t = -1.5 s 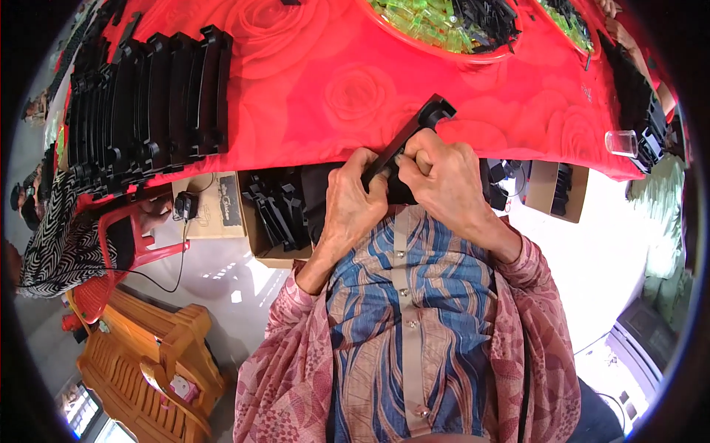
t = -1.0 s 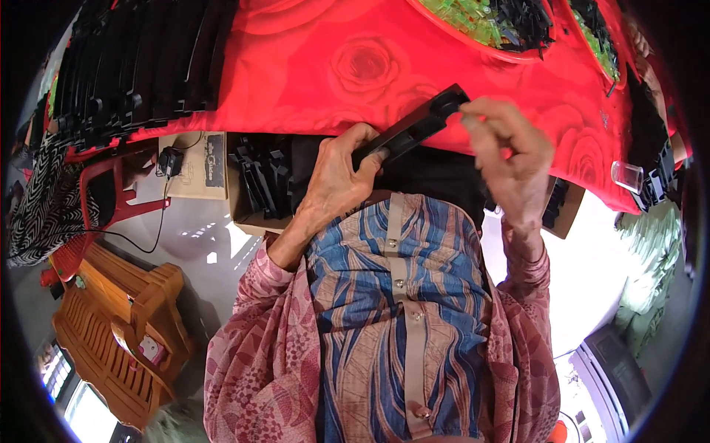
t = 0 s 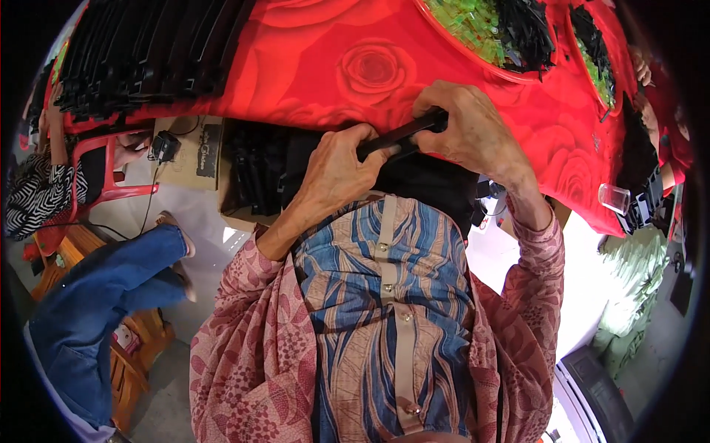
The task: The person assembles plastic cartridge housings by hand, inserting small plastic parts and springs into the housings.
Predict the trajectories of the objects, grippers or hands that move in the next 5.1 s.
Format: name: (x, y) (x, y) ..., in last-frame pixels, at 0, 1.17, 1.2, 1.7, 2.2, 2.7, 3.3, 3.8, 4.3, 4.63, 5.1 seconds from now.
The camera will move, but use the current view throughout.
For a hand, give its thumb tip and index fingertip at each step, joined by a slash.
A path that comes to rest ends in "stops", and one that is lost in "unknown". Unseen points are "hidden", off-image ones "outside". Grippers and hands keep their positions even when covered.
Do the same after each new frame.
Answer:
black plastic cartridge housing: (394, 136) (405, 137) (405, 137) (410, 137) (414, 86) (402, 95) (404, 98) (396, 97) (384, 95) (395, 122) (379, 200)
left hand: (385, 151)/(371, 152) (392, 151)/(386, 141) (392, 152)/(386, 142) (397, 151)/(392, 154) (402, 117)/(400, 111) (406, 130)/(392, 118) (391, 120)/(404, 107) (374, 107)/(408, 100) (364, 116)/(393, 90) (361, 104)/(401, 117) (398, 177)/(399, 194)
right hand: (423, 137)/(425, 116) (431, 139)/(430, 120) (431, 139)/(431, 119) (428, 138)/(425, 110) (404, 118)/(429, 69) (407, 116)/(419, 74) (404, 114)/(429, 74) (402, 120)/(427, 78) (409, 133)/(429, 94) (445, 151)/(458, 133) (407, 203)/(408, 172)

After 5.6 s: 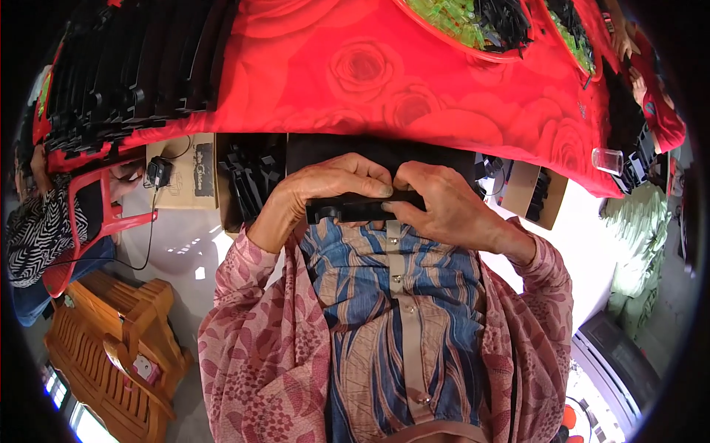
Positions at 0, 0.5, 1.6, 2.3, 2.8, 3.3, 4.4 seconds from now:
black plastic cartridge housing: (375, 208) (387, 162) (377, 173) (379, 172) (357, 158) (356, 161) (383, 146)
left hand: (392, 188)/(392, 200) (307, 118)/(379, 124) (376, 198)/(374, 150) (380, 192)/(379, 155) (384, 184)/(382, 157) (381, 195)/(380, 156) (386, 197)/(365, 141)
right hand: (394, 208)/(406, 192) (410, 175)/(419, 163) (406, 183)/(400, 163) (408, 173)/(409, 146) (396, 198)/(359, 156) (394, 195)/(354, 171) (406, 137)/(424, 94)

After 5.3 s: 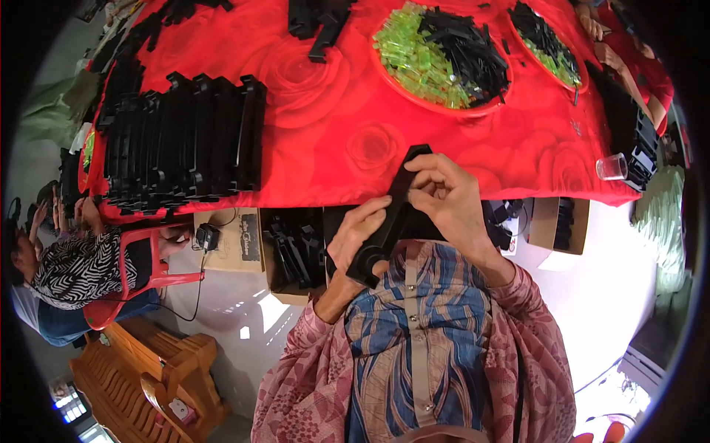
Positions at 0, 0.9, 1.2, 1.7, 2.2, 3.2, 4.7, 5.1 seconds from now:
black plastic cartridge housing: (392, 216) (407, 192) (402, 188) (407, 189) (405, 192) (415, 213) (418, 206) (417, 208)
left hand: (393, 229)/(381, 212) (401, 218)/(399, 180) (397, 210)/(394, 187) (401, 210)/(397, 187) (399, 210)/(395, 191) (410, 226)/(411, 217) (413, 218)/(412, 204) (403, 220)/(407, 210)
right hand: (412, 195)/(411, 171) (423, 190)/(418, 167) (416, 191)/(411, 170) (422, 195)/(410, 167) (419, 194)/(410, 173) (433, 213)/(435, 199) (443, 203)/(438, 184) (435, 213)/(438, 199)

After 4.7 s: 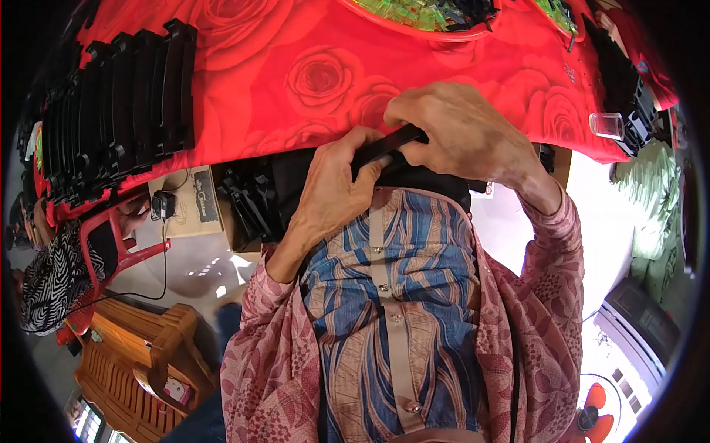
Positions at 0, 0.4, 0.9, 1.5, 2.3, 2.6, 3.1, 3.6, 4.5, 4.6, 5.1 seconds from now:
black plastic cartridge housing: (383, 147) (382, 150) (379, 138) (341, 123) (369, 115) (381, 114) (385, 127) (360, 128) (235, 251) (233, 247) hidden
left hand: (378, 162)/(376, 145) (366, 165)/(370, 152) (371, 161)/(370, 143) (316, 113)/(360, 105) (363, 130)/(375, 119) (372, 120)/(387, 125) (382, 127)/(394, 128) (332, 117)/(366, 115) (245, 248)/(245, 226) (237, 225)/(236, 221) (222, 162)/(215, 160)
right hand: (415, 144)/(408, 120) (405, 155)/(408, 139) (401, 135)/(387, 102) (409, 111)/(404, 99) (387, 125)/(372, 91) (396, 113)/(384, 81) (397, 120)/(385, 93) (419, 115)/(426, 98) (462, 89)/(464, 79) (459, 81)/(459, 73) (457, 83)/(456, 76)

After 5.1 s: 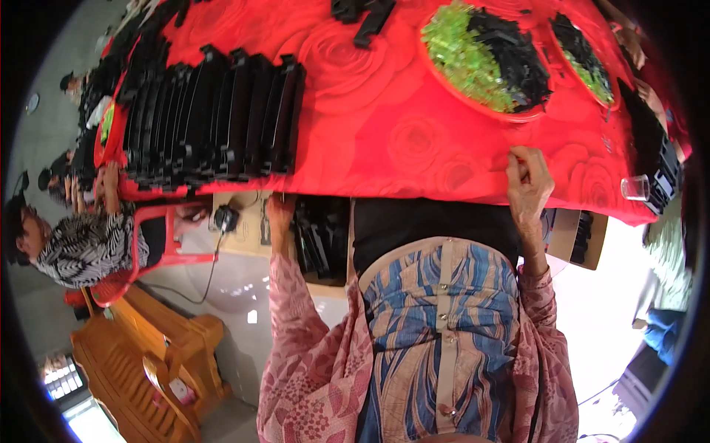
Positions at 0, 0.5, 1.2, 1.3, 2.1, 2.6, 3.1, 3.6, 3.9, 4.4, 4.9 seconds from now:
black plastic cartridge housing: (375, 21) (375, 21) (384, 23) (374, 26) (387, 137) (388, 146) (421, 131) (439, 144) (442, 148) (419, 190) (443, 197)
small translucent green plastic insert: hidden hidden hidden hidden hidden hidden (484, 101) (466, 145) (460, 159) (457, 212) (450, 239)
left hand: (295, 194)/(287, 190) (382, 239)/(391, 222) (380, 31)/(358, 37) (378, 33)/(363, 44) (393, 155)/(392, 144) (399, 164)/(397, 152) (431, 164)/(430, 134) (446, 176)/(442, 150) (457, 188)/(448, 152) (466, 206)/(450, 163) (452, 202)/(439, 153)
right hand: (517, 157)/(517, 151) (511, 159)/(515, 156) (505, 161)/(507, 158) (505, 161)/(507, 158) (458, 84)/(451, 70) (462, 90)/(451, 78) (485, 101)/(488, 91) (476, 138)/(477, 128) (474, 155)/(475, 146) (468, 215)/(478, 203) (458, 236)/(461, 224)

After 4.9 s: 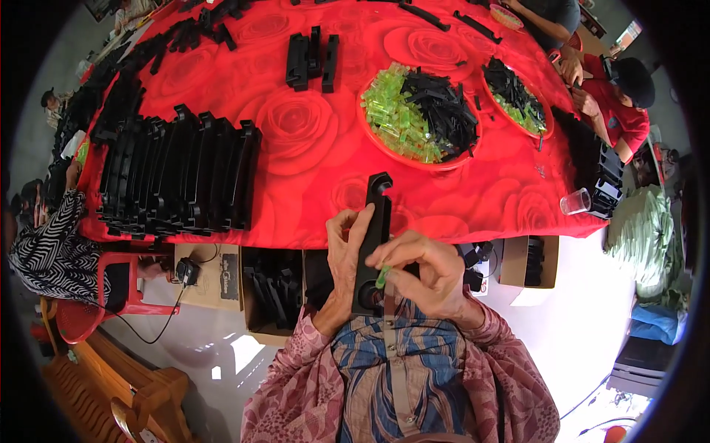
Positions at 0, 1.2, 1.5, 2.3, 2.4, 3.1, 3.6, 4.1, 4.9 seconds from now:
black plastic cartridge housing: (374, 241) (381, 221) (386, 218) (390, 236) (390, 237) (392, 227) (393, 224) (395, 224) (388, 209)
small translucent green plastic insert: (383, 276) (420, 232) (412, 221) (394, 237) (395, 238) (392, 244) (394, 241) hidden hidden
left hand: (387, 246)/(371, 206) (372, 236)/(381, 210) (369, 234)/(383, 224) (383, 256)/(386, 244) (384, 260)/(387, 246) (388, 260)/(384, 241) (390, 253)/(384, 241) (387, 251)/(383, 239) (383, 246)/(372, 233)
right hand: (390, 273)/(390, 262) (429, 230)/(431, 218) (422, 221)/(426, 211) (399, 232)/(405, 227) (400, 232)/(406, 227) (398, 237)/(403, 233) (401, 236)/(407, 232) (397, 240)/(400, 235) (377, 254)/(388, 237)

